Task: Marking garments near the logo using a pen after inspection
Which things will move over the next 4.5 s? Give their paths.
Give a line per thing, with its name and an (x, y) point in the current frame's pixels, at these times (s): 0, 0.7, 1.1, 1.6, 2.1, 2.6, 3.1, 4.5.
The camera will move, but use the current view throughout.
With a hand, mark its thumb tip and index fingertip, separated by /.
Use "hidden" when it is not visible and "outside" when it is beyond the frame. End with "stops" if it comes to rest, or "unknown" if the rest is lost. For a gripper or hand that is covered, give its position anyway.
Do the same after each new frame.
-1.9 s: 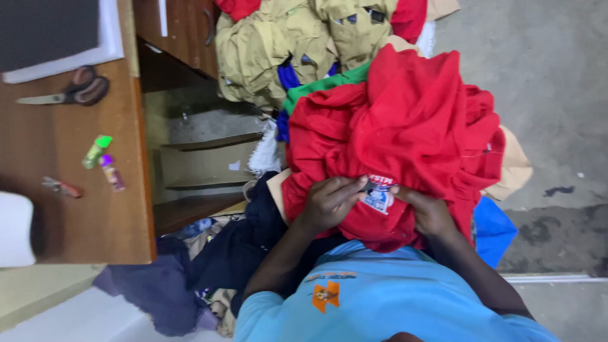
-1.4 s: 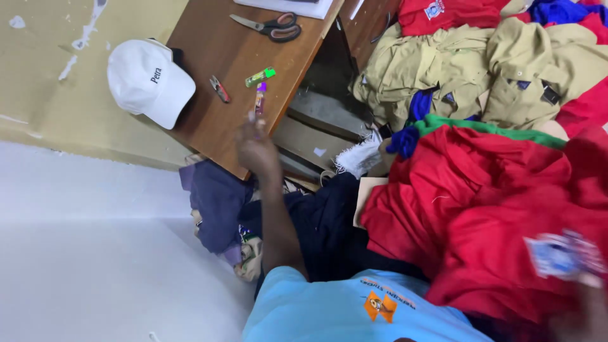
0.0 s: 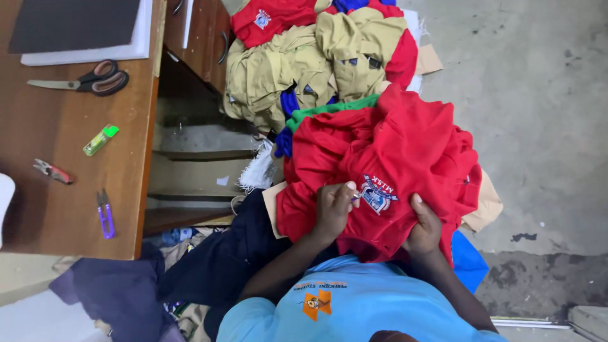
purple lighter: (354, 197) hidden hidden hidden hidden hidden hidden (357, 170)
left hand: (354, 182)/(358, 205) (357, 183)/(349, 208) (362, 187)/(353, 211) (370, 197)/(357, 217) (372, 200)/(356, 219) (365, 191)/(358, 210) (357, 180)/(347, 204) (381, 169)/(376, 158)
right hand: (407, 198)/(392, 183) (412, 198)/(397, 181) (410, 198)/(398, 180) (408, 201)/(400, 183) (409, 203)/(402, 187) (403, 205)/(392, 194) (399, 207)/(389, 192) (382, 197)/(366, 189)

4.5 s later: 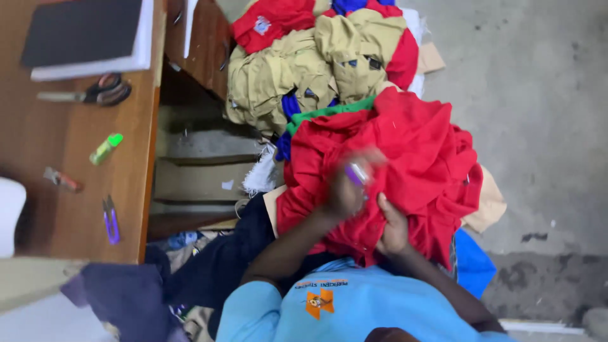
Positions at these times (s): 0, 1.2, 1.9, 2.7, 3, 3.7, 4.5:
red shirt with white and blue crest: (409, 181) (389, 166) (389, 139) (409, 110) (419, 138) (457, 121) (457, 121)
purple lighter: (356, 174) (129, 144) (139, 166) stops
purple thread snips: (111, 220) (111, 220) (200, 162) (276, 106) (304, 85) (341, 208) (325, 96)
khaki shirt with round green logo: (361, 52) (361, 52) (361, 52) (363, 35) (338, 10) (349, 178) (368, 193)
left hand: (379, 171)/(375, 161) (134, 152)/(126, 148) (204, 175)/(206, 165) (342, 60)/(341, 59) (321, 87)/(316, 79) (360, 211)/(343, 177) (318, 98)/(322, 84)
right hand: (383, 199)/(367, 192) (452, 211)/(439, 200) (347, 151)/(337, 127) (353, 124)/(351, 114) (350, 128)/(377, 82) (472, 173)/(442, 166) (442, 217)/(452, 225)

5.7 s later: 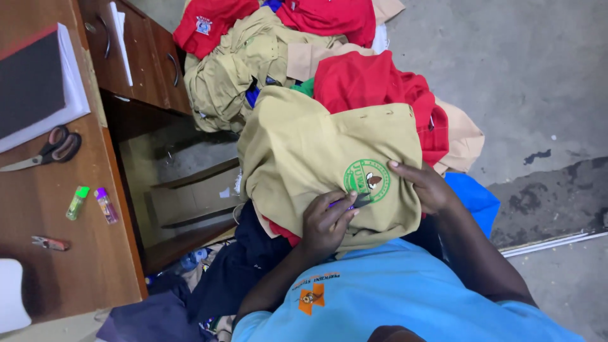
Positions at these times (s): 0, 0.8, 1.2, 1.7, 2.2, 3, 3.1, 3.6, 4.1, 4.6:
purple thread snips: (351, 203) (351, 213) (348, 204) (349, 201) (348, 201) (347, 200) (347, 199) (343, 193) stops
left hand: (358, 211)/(356, 196) (357, 214)/(357, 201) (353, 210)/(354, 199) (354, 205)/(352, 194) (352, 205)/(353, 196) (351, 203)/(353, 190) (350, 203)/(353, 192) (348, 198)/(349, 188) stops

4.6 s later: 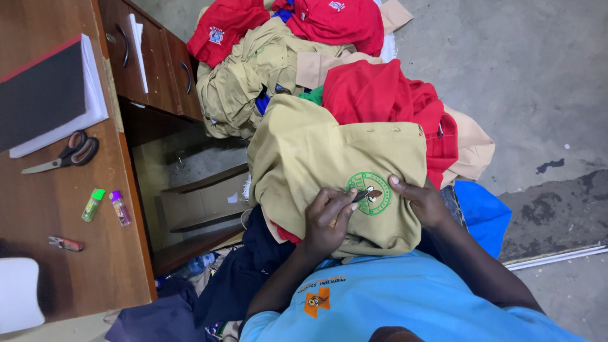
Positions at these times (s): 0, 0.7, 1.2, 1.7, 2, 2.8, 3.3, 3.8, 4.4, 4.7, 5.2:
left hand: (355, 203)/(356, 194) (360, 208)/(358, 194) (361, 209)/(365, 197) (363, 210)/(367, 199) (359, 208)/(363, 200) (357, 209)/(361, 199) (360, 206)/(364, 200) (359, 205)/(362, 199) (357, 203)/(357, 191) (358, 208)/(359, 194) (339, 200)/(333, 176)

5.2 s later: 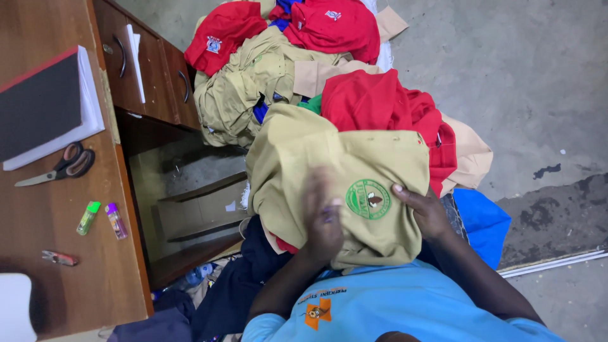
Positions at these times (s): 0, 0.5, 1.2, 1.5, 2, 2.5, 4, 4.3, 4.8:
left hand: (338, 212)/(332, 188) (355, 217)/(356, 186) (359, 215)/(356, 196) (354, 212)/(352, 197) (353, 208)/(357, 192) (354, 206)/(359, 191) (354, 203)/(357, 191) stops
right hand: (398, 189)/(393, 176) (400, 191)/(395, 173) (384, 193)/(383, 169) (384, 210)/(382, 187) (386, 208)/(384, 185) (383, 207)/(384, 181) (390, 201)/(388, 180) (389, 201)/(388, 179) (388, 194)/(386, 172)

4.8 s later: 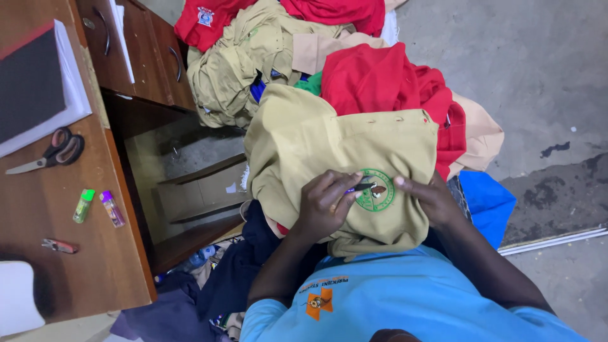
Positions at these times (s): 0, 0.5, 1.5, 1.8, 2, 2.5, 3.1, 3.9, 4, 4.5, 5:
purple thread snips: (352, 189) (338, 174) (354, 207) (354, 211) (357, 211) (359, 208) (354, 204) (363, 212) stops
left hand: (361, 188)/(362, 175) (348, 176)/(342, 155) (362, 213)/(360, 196) (365, 217)/(363, 200) (364, 215)/(361, 199) (366, 212)/(364, 199) (361, 211)/(355, 196) (367, 218)/(366, 201) (366, 217)/(367, 201) (369, 213)/(370, 198) (366, 212)/(369, 200)
right hand: (393, 179)/(390, 154) (370, 194)/(370, 161) (397, 185)/(387, 167) (400, 180)/(391, 168) (400, 180)/(391, 168) (403, 180)/(393, 173) (408, 177)/(399, 176) (384, 189)/(378, 161) (383, 188)/(377, 161) (387, 188)/(381, 169) (386, 188)/(380, 166)

